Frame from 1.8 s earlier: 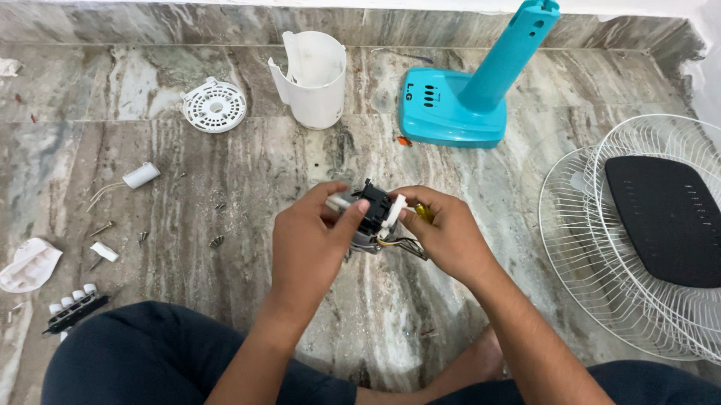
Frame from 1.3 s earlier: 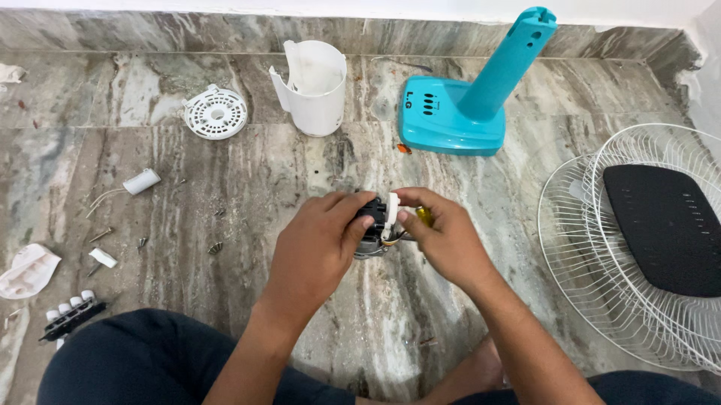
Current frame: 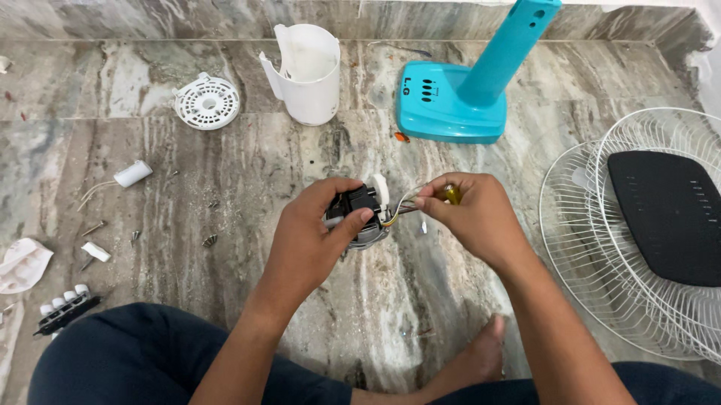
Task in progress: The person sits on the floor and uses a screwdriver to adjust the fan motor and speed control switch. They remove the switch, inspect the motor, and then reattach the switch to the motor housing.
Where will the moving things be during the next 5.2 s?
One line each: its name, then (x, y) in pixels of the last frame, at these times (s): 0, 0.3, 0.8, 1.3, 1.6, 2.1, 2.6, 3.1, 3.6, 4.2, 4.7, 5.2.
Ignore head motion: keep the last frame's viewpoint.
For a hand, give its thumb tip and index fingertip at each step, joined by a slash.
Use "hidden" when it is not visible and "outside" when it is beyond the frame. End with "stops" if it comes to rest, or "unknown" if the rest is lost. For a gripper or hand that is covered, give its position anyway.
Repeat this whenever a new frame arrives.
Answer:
yellow screwdriver: (448, 196) (443, 205) (416, 228) (412, 236) (409, 242) (406, 244) (407, 246) (408, 239) (414, 229) (413, 225) (459, 203) (432, 200)
small metal screw: (410, 200) (394, 218) (380, 215) hidden hidden hidden hidden hidden hidden hidden hidden hidden
left hand: (368, 213)/(360, 184) (370, 210)/(361, 182) (369, 225)/(356, 181) (367, 229)/(360, 183) (367, 230)/(360, 183) (365, 228)/(362, 183) (367, 229)/(362, 182) (363, 226)/(358, 179) (366, 228)/(360, 179) (365, 228)/(362, 181) (364, 228)/(360, 180) (368, 232)/(363, 184)
right hand: (422, 205)/(424, 202) (407, 210)/(403, 206) (388, 222)/(387, 210) (387, 225)/(387, 214) (384, 226)/(386, 218) (389, 229)/(385, 217) (393, 231)/(386, 220) (388, 229)/(380, 215) (382, 225)/(382, 216) (376, 227)/(379, 218) (445, 196)/(441, 175) (438, 185)/(447, 180)

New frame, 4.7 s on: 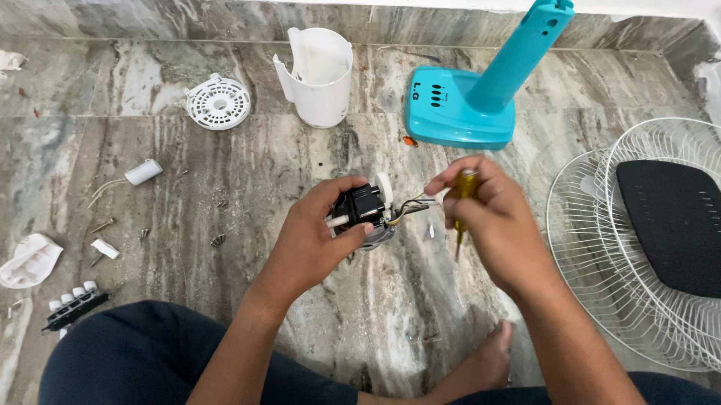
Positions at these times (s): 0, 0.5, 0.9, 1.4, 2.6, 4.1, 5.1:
yellow screwdriver: (463, 207) (437, 204) (431, 206) (432, 205) (416, 204) stops
right hand: (448, 200)/(445, 179) (443, 189)/(452, 184) (436, 194)/(448, 191) (433, 194)/(443, 189) (399, 213)/(414, 171) (431, 200)/(429, 177) (440, 203)/(435, 184)

